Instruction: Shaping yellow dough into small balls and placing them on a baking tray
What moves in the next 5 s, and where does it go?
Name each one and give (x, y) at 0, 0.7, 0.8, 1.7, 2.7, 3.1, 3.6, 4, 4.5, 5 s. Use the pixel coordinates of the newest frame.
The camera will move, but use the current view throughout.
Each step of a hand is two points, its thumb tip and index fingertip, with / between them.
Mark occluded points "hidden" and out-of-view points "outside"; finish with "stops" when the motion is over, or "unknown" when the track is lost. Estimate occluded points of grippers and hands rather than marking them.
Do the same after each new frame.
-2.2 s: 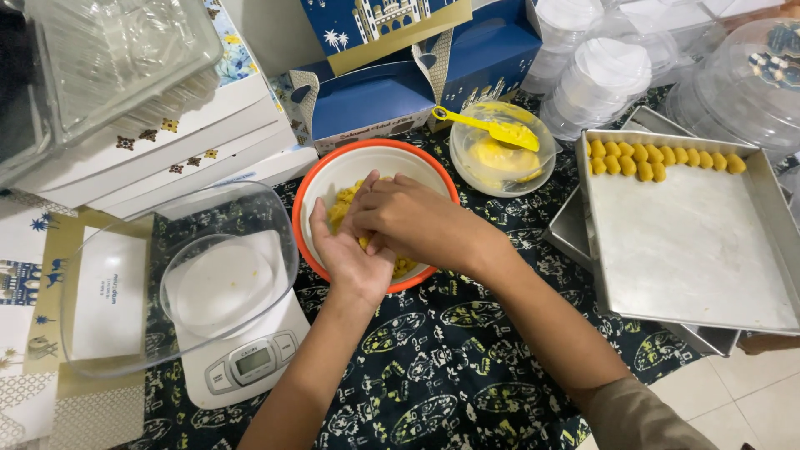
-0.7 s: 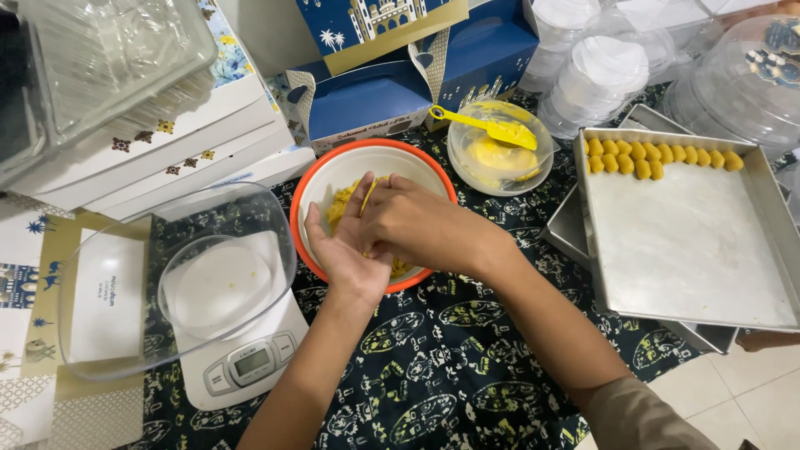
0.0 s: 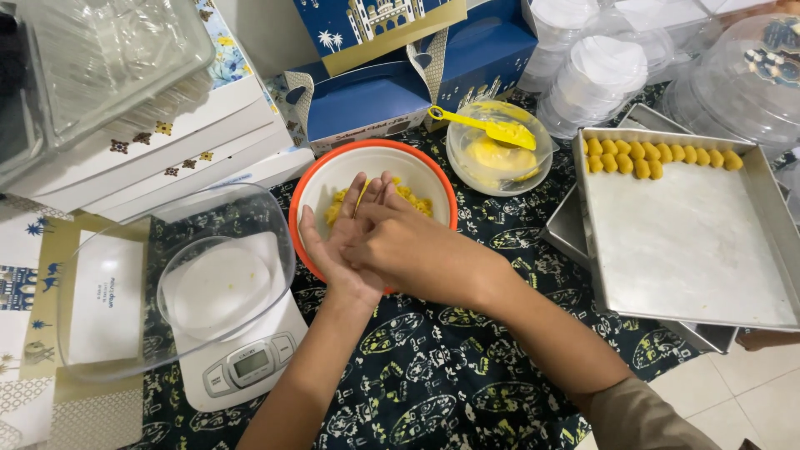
small piece of yellow dough: hidden (366, 251) (366, 242) (369, 225) (362, 239) (359, 244) (357, 247) stops
right hand: (370, 263)/(363, 264) (370, 262)/(365, 240) (373, 256)/(364, 235) (359, 249)/(354, 216) (364, 246)/(370, 247) (364, 248)/(364, 242) (364, 262)/(368, 242) (367, 256)/(371, 251) (372, 252)/(372, 242) (372, 264)/(377, 254)

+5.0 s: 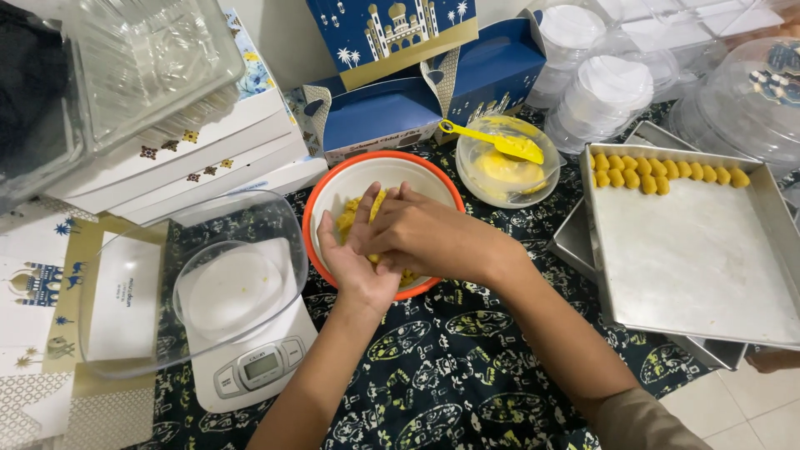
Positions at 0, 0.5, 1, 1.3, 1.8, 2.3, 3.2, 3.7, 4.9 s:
right hand: (383, 271)/(388, 261) (385, 263)/(391, 261) (384, 267)/(393, 266) (385, 273)/(388, 263) (384, 275)/(387, 264) (390, 268)/(387, 261) (381, 288)/(385, 257) (390, 276)/(381, 256) (376, 274)/(378, 258)

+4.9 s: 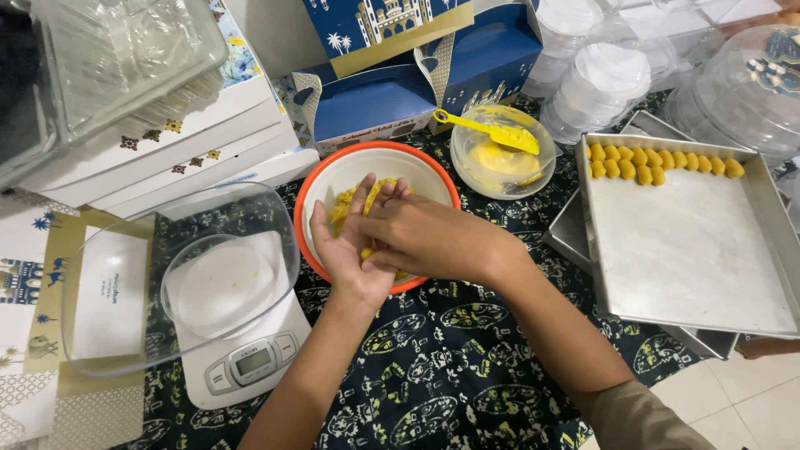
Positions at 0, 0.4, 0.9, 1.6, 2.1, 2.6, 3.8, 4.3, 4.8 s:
right hand: (370, 267)/(372, 251) (375, 268)/(375, 252) (375, 273)/(376, 253) (373, 272)/(358, 247) (369, 272)/(359, 247) (370, 274)/(362, 247) (369, 273)/(358, 246) stops

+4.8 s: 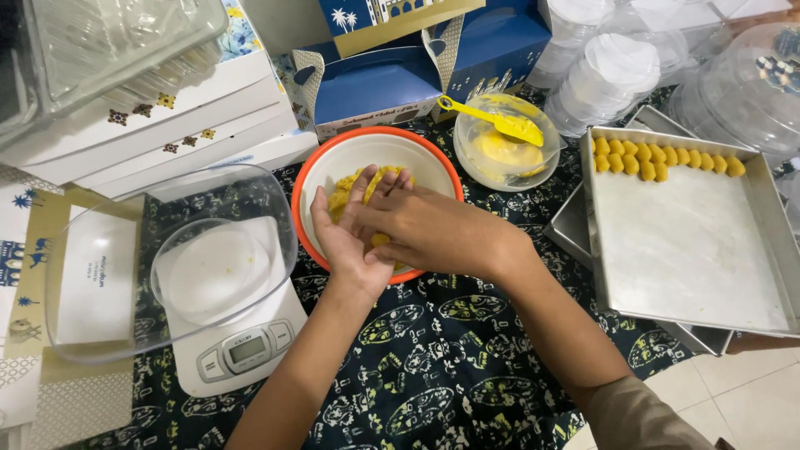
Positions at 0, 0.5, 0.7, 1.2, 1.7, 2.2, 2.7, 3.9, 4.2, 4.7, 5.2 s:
left hand: (318, 189)/(373, 171) (318, 188)/(374, 171) (318, 188)/(373, 172) (318, 188)/(373, 173) (323, 187)/(375, 173) (322, 188)/(375, 175) (321, 188)/(374, 174) (329, 182)/(375, 175) (335, 178)/(377, 174) (334, 178)/(377, 173) (323, 183)/(371, 169)
right hand: (369, 261)/(356, 233) (368, 262)/(359, 234) (369, 262)/(360, 234) (369, 263)/(360, 235) (371, 262)/(361, 234) (372, 260)/(364, 234) (373, 261)/(364, 234) (374, 259)/(365, 232) (369, 254)/(358, 226) (373, 259)/(359, 228) (381, 252)/(379, 242)

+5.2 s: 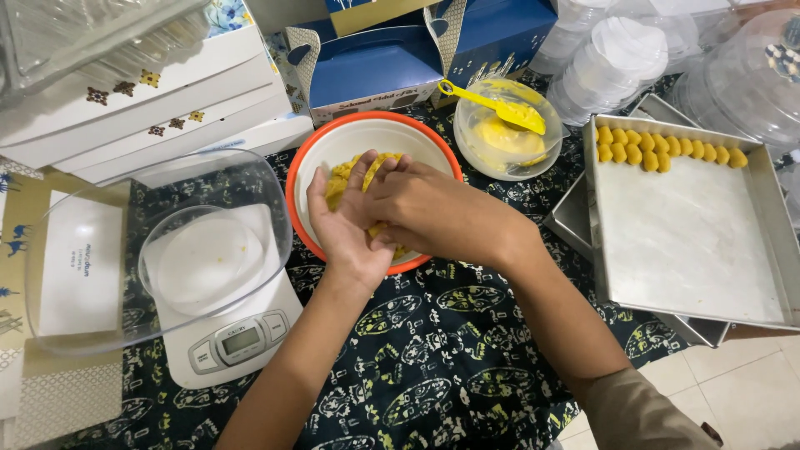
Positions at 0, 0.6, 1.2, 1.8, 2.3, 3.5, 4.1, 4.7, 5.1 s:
small piece of yellow dough: (375, 230) (371, 220) (371, 218) (371, 215) hidden hidden hidden (384, 220) (444, 211)
left hand: (320, 170)/(370, 157) (307, 180)/(375, 152) (304, 176)/(372, 142) (305, 174)/(387, 136) (313, 167)/(385, 136) (314, 167)/(404, 136) (326, 173)/(398, 136) (324, 169)/(402, 136) (329, 168)/(406, 136)
right hand: (380, 243)/(378, 232) (368, 246)/(359, 212) (348, 285)/(342, 234) (360, 262)/(357, 218) (369, 274)/(347, 232) (393, 274)/(365, 210) (396, 286)/(370, 215) (388, 237)/(391, 215) (449, 224)/(448, 208)

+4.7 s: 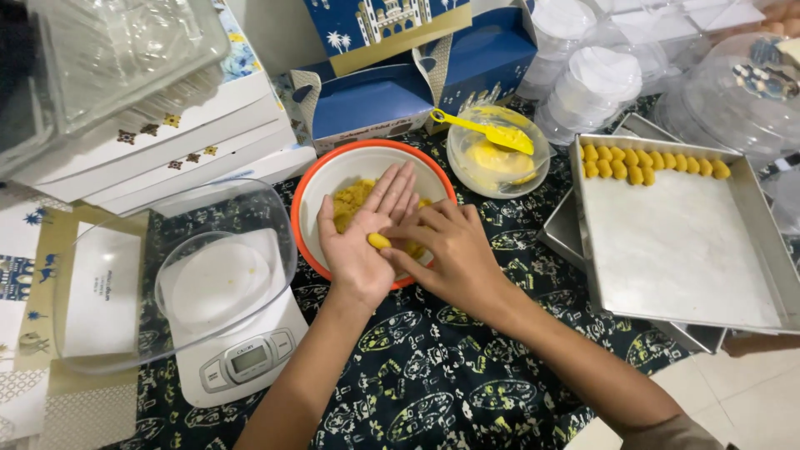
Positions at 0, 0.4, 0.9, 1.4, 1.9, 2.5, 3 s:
small piece of yellow dough: (379, 241) (432, 231) (671, 171) (662, 178) stops
left hand: (324, 197)/(396, 164) (329, 195)/(399, 164) (323, 193)/(399, 165) (321, 194)/(401, 165) (324, 193)/(400, 164) (286, 225)/(337, 197) (287, 221)/(332, 203)
right hand: (384, 257)/(386, 237) (439, 244)/(438, 228) (672, 175)/(680, 174) (664, 181)/(673, 183) (671, 176)/(681, 179) (437, 207)/(429, 182) (408, 213)/(412, 209)

